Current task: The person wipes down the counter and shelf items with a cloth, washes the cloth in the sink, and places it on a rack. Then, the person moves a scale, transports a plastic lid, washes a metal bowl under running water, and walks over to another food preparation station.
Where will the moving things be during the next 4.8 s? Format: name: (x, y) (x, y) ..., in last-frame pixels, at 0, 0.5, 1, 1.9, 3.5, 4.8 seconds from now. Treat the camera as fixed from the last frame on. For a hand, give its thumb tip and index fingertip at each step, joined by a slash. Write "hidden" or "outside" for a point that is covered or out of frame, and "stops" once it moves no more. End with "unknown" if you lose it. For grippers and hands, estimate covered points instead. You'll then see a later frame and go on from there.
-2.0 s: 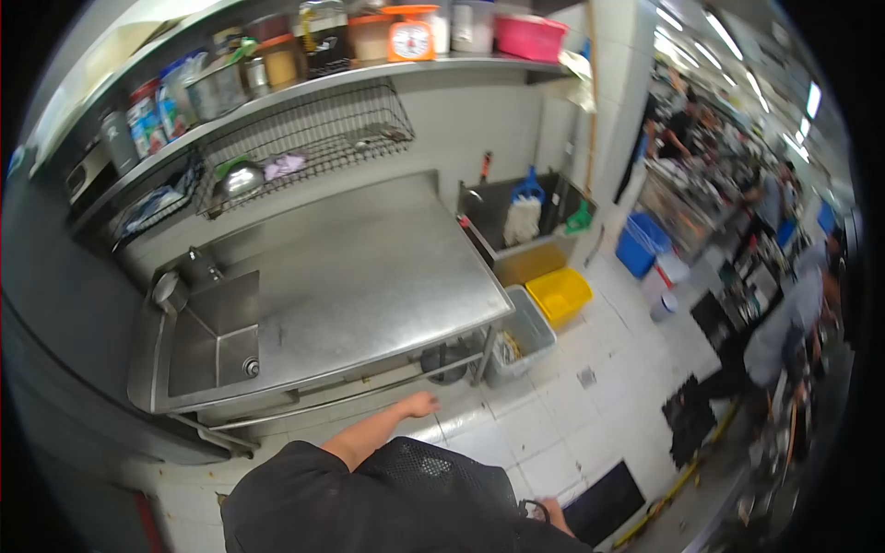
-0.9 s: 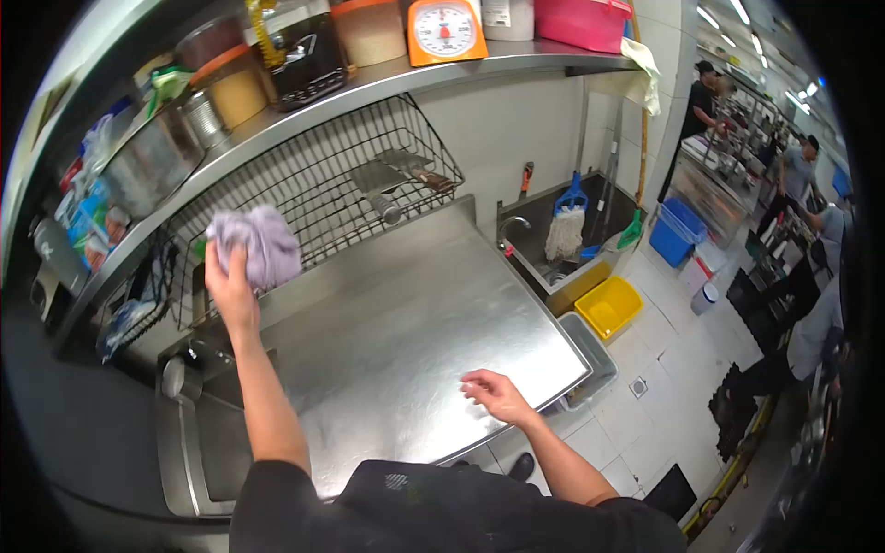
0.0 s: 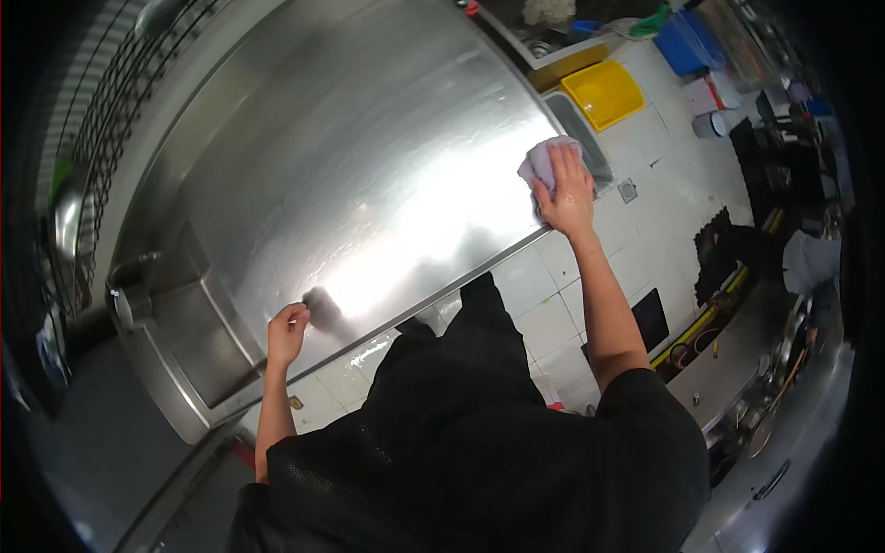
lilac cleaning cloth: (550, 163) (259, 342) (455, 175) (382, 188) (228, 265) (208, 314)
left hand: (305, 309)/(303, 304) (224, 360)/(225, 357) (209, 355)/(213, 354) (233, 363)/(236, 362) (202, 360)/(203, 358) (154, 350)/(155, 348)
right hand: (537, 180)/(551, 143) (258, 363)/(244, 349) (447, 175)/(443, 158) (348, 220)/(349, 191) (216, 274)/(205, 261) (199, 303)/(190, 288)

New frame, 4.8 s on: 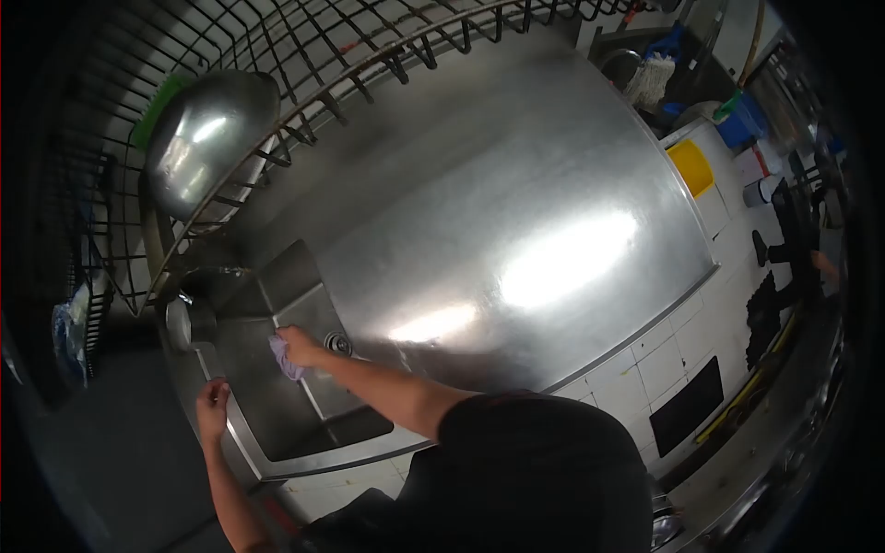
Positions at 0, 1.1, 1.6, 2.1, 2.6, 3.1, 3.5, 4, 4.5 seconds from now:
lilac cleaning cloth: (286, 355) (279, 247) (314, 355) (294, 344) (269, 303) (301, 315) (261, 310) (295, 312) (281, 364)
left hand: (222, 382)/(222, 381) (235, 436)/(235, 434) (218, 290)/(222, 285) (255, 316)/(261, 305) (306, 303)/(307, 295) (275, 313)/(271, 294) (252, 322)/(243, 309) (302, 314)/(306, 309) (261, 370)/(259, 359)
right hand: (289, 341)/(278, 322) (272, 244)/(259, 234) (290, 326)/(286, 320) (255, 304)/(252, 298) (209, 307)/(202, 301) (305, 306)/(302, 284) (275, 307)/(273, 295) (267, 289)/(272, 286) (260, 337)/(275, 354)

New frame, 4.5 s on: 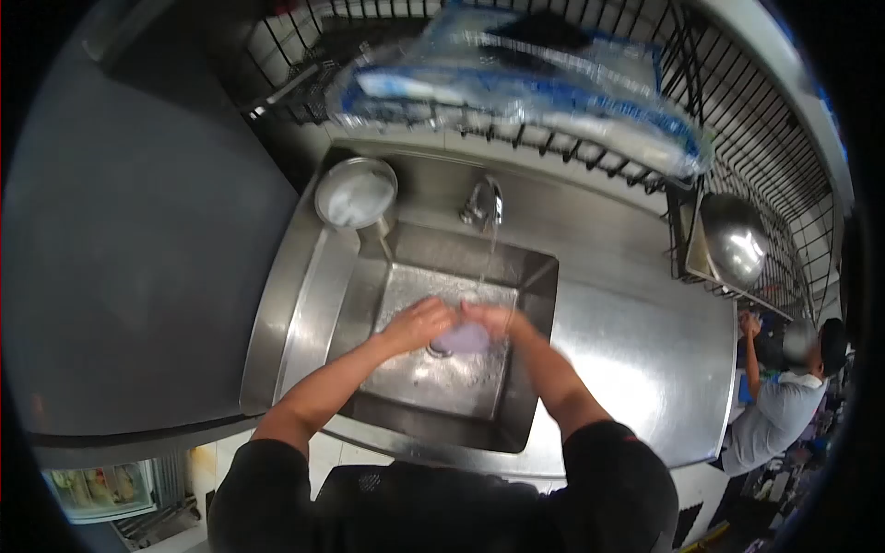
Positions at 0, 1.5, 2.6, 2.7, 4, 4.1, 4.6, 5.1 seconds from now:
lilac cleaning cloth: (463, 336) (416, 389) (399, 335) (413, 364) outside outside outside outside
left hand: (434, 325)/(448, 316) (414, 363)/(426, 359) (417, 350)/(409, 361) (409, 380)/(409, 374) outside outside outside outside
right hand: (465, 297)/(444, 317) (422, 379)/(384, 373) (392, 304)/(401, 297) (422, 366)/(420, 355) outside outside outside outside

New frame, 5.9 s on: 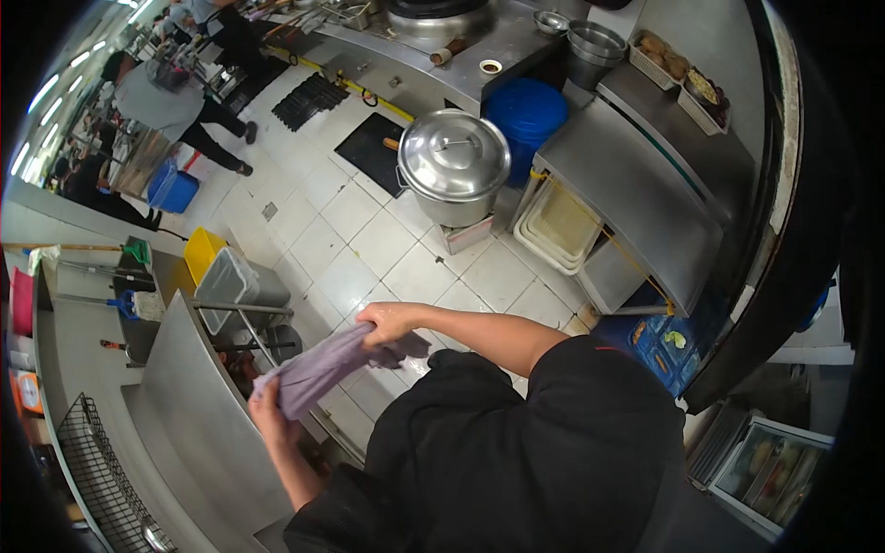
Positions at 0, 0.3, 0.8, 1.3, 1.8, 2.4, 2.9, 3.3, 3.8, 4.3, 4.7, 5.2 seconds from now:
lilac cleaning cloth: (325, 366) (238, 361) (355, 381) (358, 333) (357, 368) (162, 419) (288, 491) outside hidden hidden hidden hidden
left hand: (265, 375)/(269, 367) (174, 387)/(177, 353) (325, 363)/(351, 355) (309, 377)/(323, 375) (285, 405)/(280, 401) (127, 474)/(137, 469) outside unknown
right hand: (364, 352)/(367, 337) (280, 363)/(272, 324) (367, 364)/(367, 350) (369, 303)/(371, 299) (339, 308)/(335, 303) (137, 368)/(153, 373) (289, 511)/(270, 505) outside unknown

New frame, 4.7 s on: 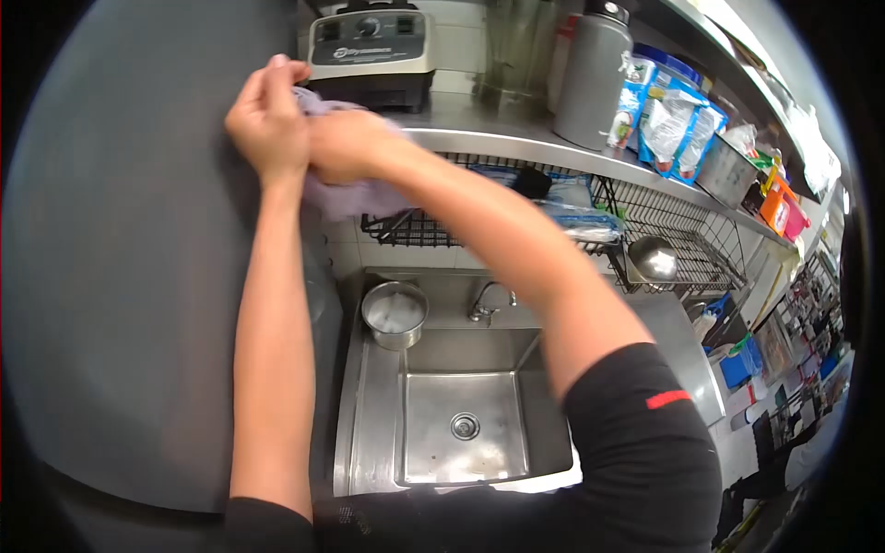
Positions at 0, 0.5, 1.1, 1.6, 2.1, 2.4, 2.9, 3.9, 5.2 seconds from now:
lilac cleaning cloth: (348, 173) (529, 144) (593, 192) (567, 200) (691, 300) (754, 227) (727, 226) (757, 284) (748, 227)
gray insulated water bottle: (593, 76) (593, 76) (546, 62) (523, 46) (537, 61) stops
steel container holding packets: (727, 171) (727, 171) (727, 171) (727, 171) (731, 178) (720, 173) (753, 161) (703, 158) (689, 146)
left hand: (283, 57)/(304, 60) (385, 51)/(392, 65) (571, 68)/(505, 24) (544, 55)/(482, 8) (748, 187)/(746, 153) (751, 182)/(733, 156) (793, 170)/(781, 141) (747, 173)/(725, 148) (783, 170)/(781, 166)
right hand: (335, 161)/(328, 141) (474, 151)/(494, 129) (592, 178)/(598, 149) (580, 178)/(581, 155) (698, 293)/(708, 281) (750, 214)/(749, 203) (727, 205)/(720, 199) (765, 283)/(763, 274) (745, 206)/(736, 198)

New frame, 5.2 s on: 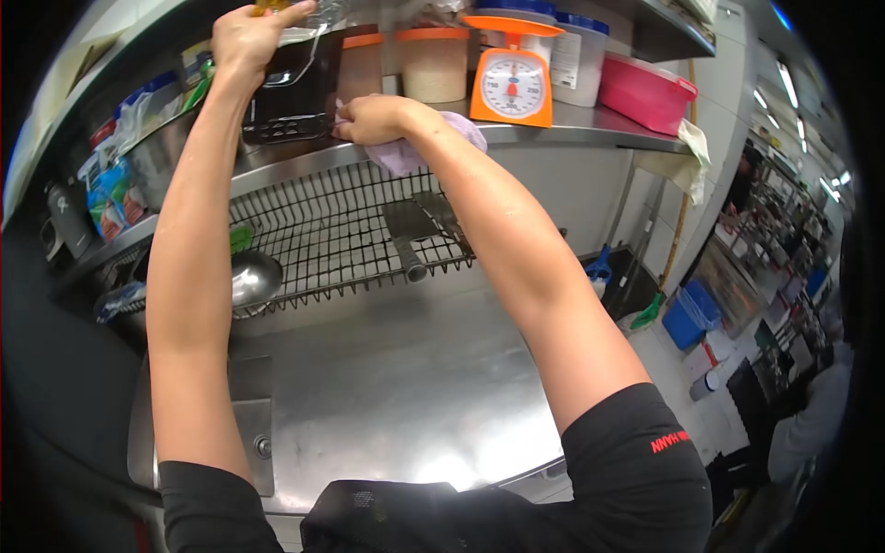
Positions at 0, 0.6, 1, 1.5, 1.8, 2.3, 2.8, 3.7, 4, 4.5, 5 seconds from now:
lilac cleaning cloth: (422, 147) (431, 174) (611, 186) (610, 143) (505, 149) (634, 151) (659, 138) (372, 466) (248, 459) (205, 446) (208, 437)
orange kitchen scale: (512, 77) (512, 77) (523, 82) (422, 79) (400, 81) (456, 74) (455, 77) hidden hidden (413, 88) (413, 88)
small wooden clothespin: hidden hidden hidden hidden hidden hidden hidden (371, 437) (225, 444) (200, 405) hidden
left hand: (309, 3)/(303, 2) (285, 34)/(254, 46) (562, 83)/(507, 39) (462, 70)/(410, 40) (449, 57)/(382, 38) (495, 66)/(440, 36) (445, 104)/(433, 48) (335, 476)/(350, 464) (235, 444)/(241, 437) (194, 425)/(195, 416) (199, 418)/(197, 411)
right hand: (337, 126)/(345, 121) (393, 139)/(394, 135) (638, 114)/(640, 101) (559, 110)/(552, 107) (473, 120)/(458, 109) (576, 134)/(569, 116) (671, 156)/(665, 142) (388, 490)/(376, 469) (250, 461)/(245, 436) (194, 407)/(198, 406) (379, 165)/(385, 167)

